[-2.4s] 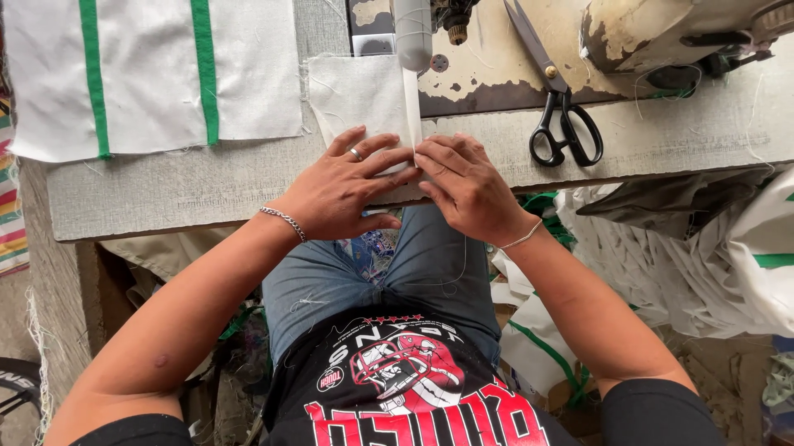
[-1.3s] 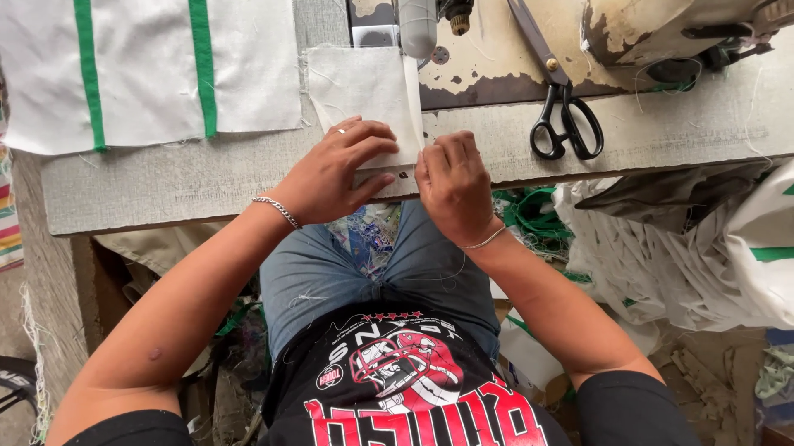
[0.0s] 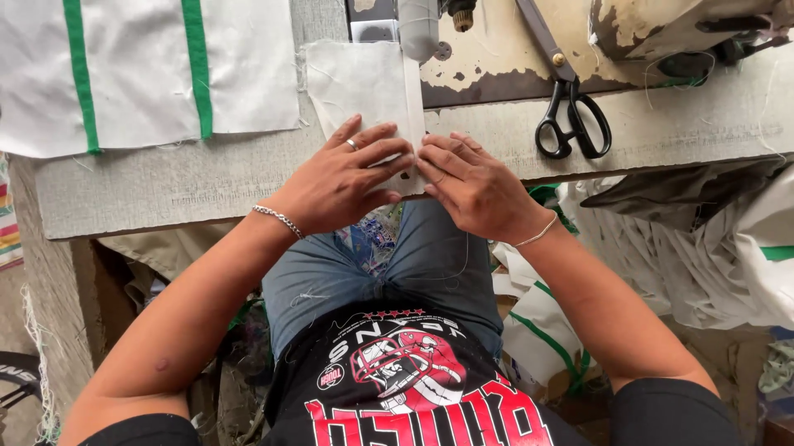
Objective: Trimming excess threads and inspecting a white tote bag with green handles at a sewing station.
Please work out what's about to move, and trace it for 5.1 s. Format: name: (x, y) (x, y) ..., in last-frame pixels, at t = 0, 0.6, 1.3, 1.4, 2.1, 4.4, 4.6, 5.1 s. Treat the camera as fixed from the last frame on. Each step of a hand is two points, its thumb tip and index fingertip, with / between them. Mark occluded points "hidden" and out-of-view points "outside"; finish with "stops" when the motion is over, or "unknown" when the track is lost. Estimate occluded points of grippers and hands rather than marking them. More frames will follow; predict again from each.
small white fabric pocket piece: (366, 99) (371, 92) (365, 69) (366, 66) outside (321, 14) outside outside
left hand: (402, 197)/(415, 160) (410, 194)/(415, 157) (403, 175)/(412, 135) (406, 165)/(414, 127) (393, 96)/(397, 59) (332, 34)/outside outside outside
right hand: (424, 185)/(415, 161) (420, 173)/(416, 154) (421, 157)/(414, 134) (418, 149)/(412, 124) (411, 99)/(408, 57) outside outside outside

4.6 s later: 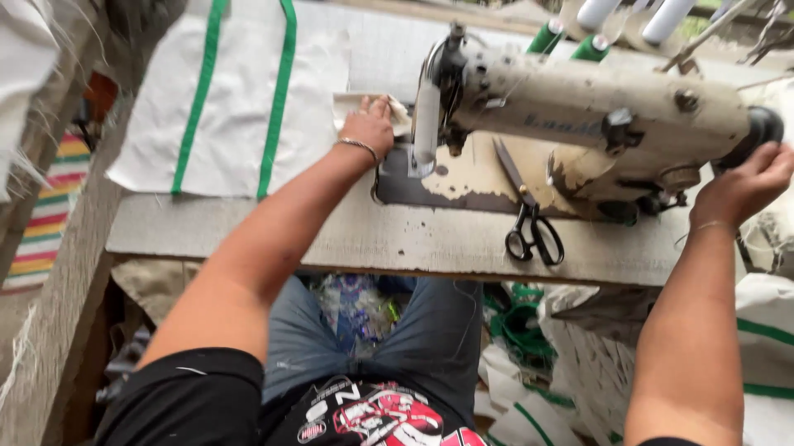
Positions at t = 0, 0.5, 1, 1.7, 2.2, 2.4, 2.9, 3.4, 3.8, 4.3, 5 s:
small white fabric pocket piece: (370, 114) (359, 74) (330, 228) (292, 248) (295, 249) (303, 249) (352, 217) (364, 210) (364, 210) (364, 210) (358, 219)
black-handled scissors: (526, 198) (526, 198) (526, 198) (446, 290) (378, 279) (428, 272) (464, 285) (466, 310) (457, 304) (455, 299) (505, 273)
left hand: (381, 125)/(388, 102) (384, 76)/(380, 62) (327, 253)/(341, 225) (306, 281)/(336, 251) (307, 289)/(343, 258) (335, 298)/(353, 268) (398, 268)/(387, 220) (388, 262)/(397, 240) (392, 255)/(396, 237) (397, 249)/(396, 233) (373, 257)/(382, 250)
right hand: (780, 144)/(758, 152) (740, 166)/(724, 173) (534, 239)/(545, 227) (453, 340)/(454, 293) (386, 321)/(388, 286) (428, 308)/(435, 274) (467, 326)/(474, 288) (478, 361)/(479, 319) (463, 365)/(476, 321) (461, 357)/(473, 312) (493, 305)/(515, 275)

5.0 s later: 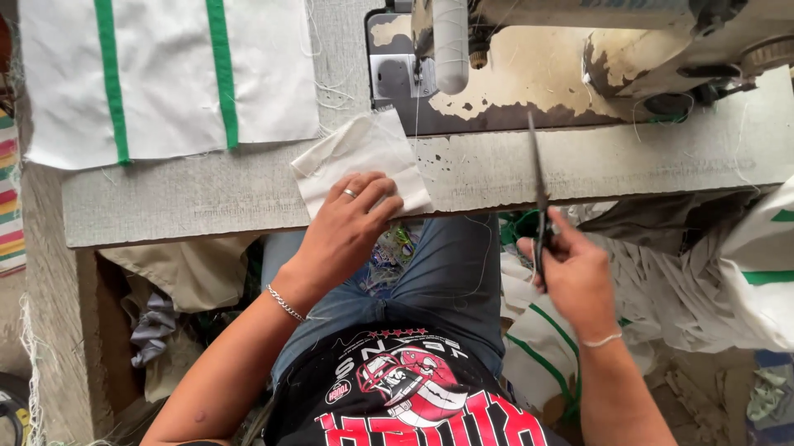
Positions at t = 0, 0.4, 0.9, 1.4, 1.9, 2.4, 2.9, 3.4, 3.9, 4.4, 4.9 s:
small white fabric pocket piece: (362, 168) (385, 243) (346, 165) (352, 183) (336, 227) (301, 158) (303, 165) (298, 171) (297, 171) (293, 176) (294, 177)
black-handled scissors: (542, 208) (558, 112) stops
white tote bag panel with green handles: (167, 62) (167, 62) (167, 62) (167, 62) (177, 54) (294, 115) (293, 115) (287, 107) (289, 110) (288, 123) (273, 114)
left hand: (388, 212)/(398, 204) (325, 213)/(338, 202) (296, 148)/(301, 140) (318, 163)/(320, 126) (229, 126)/(214, 83) (140, 139)/(153, 128) (254, 180)/(224, 147) (248, 195)/(238, 177) (248, 200)/(243, 179) (254, 205)/(247, 187) (280, 226)/(263, 159)
right hand: (529, 246)/(551, 207) (548, 171)/(565, 137) (426, 191)/(424, 183) (365, 263)/(379, 232) (370, 207)/(359, 205) (327, 120)/(323, 112) (330, 112)/(328, 101) (333, 120)/(339, 114) (330, 123)/(341, 118) (326, 155)/(327, 99) (317, 208)/(320, 138)

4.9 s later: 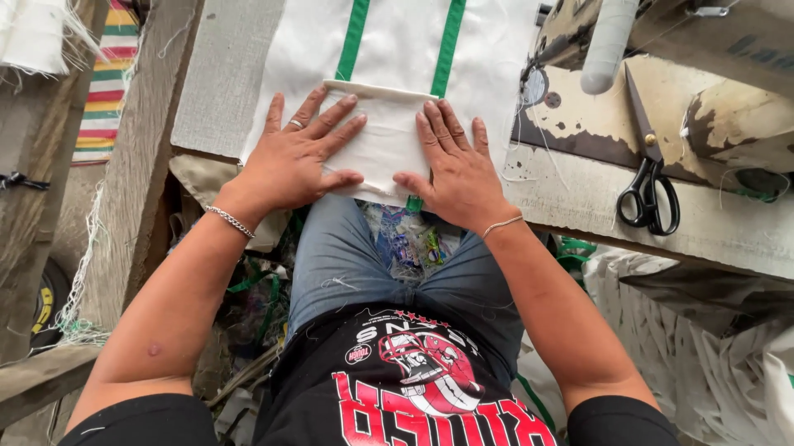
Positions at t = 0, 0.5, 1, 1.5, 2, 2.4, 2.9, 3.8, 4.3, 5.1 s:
left hand: (361, 180)/(363, 116) (343, 138)/(342, 95) (344, 168)/(345, 100) (340, 180)/(333, 81) (336, 176)/(334, 87) (335, 180)/(335, 87) (337, 185)/(335, 93) (341, 183)/(334, 96) (340, 188)/(334, 100) (321, 175)/(330, 93)
right hand: (398, 175)/(419, 113) (418, 155)/(422, 114) (425, 168)/(425, 108) (426, 168)/(426, 105) (428, 170)/(434, 103) (426, 181)/(434, 104) (427, 182)/(433, 104) (428, 186)/(433, 108) (435, 189)/(437, 110) (434, 182)/(442, 107)

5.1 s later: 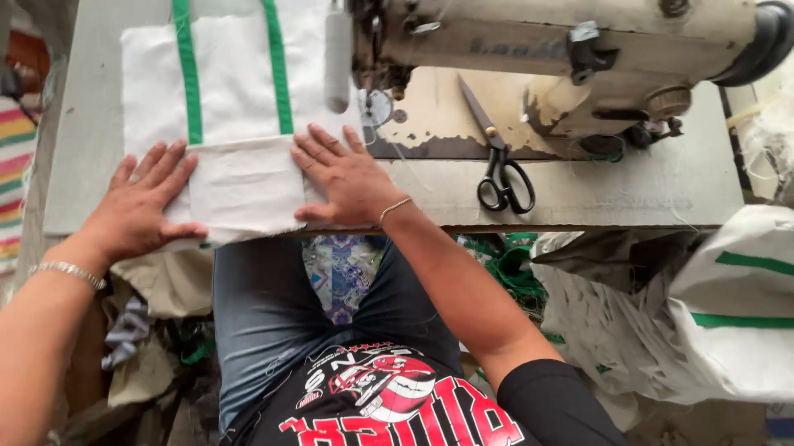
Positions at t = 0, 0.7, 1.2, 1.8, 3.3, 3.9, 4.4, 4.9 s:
small white fabric pocket piece: (246, 187) (252, 178) (225, 174) (271, 194) hidden (498, 157) stops
black-handled scissors: (494, 139) (494, 139) (494, 139) (494, 139) hidden (311, 173) (285, 142) (285, 143)
white tote bag panel with green handles: (241, 121) (241, 121) (216, 104) (226, 103) (217, 149) (238, 135) stops
left hand: (200, 232)/(191, 157) (208, 224)/(196, 147) (199, 223)/(189, 146) (201, 153)/(195, 141) (171, 177)/(171, 167) (205, 180)/(203, 168) (201, 178)/(199, 157) (201, 178)/(199, 157)
right hand: (292, 216)/(291, 148) (236, 171)/(231, 133) (227, 180)/(232, 127) (286, 173)/(266, 161) (499, 142)/(496, 125) (288, 174)/(293, 178) (270, 148)/(272, 154) (265, 150)/(270, 155)

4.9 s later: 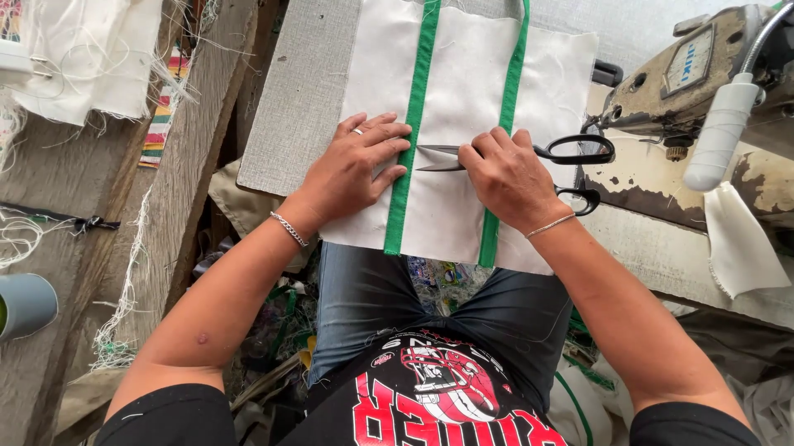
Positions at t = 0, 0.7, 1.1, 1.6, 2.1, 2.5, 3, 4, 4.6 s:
left hand: (407, 170)/(411, 147) (412, 144)/(417, 142) stops

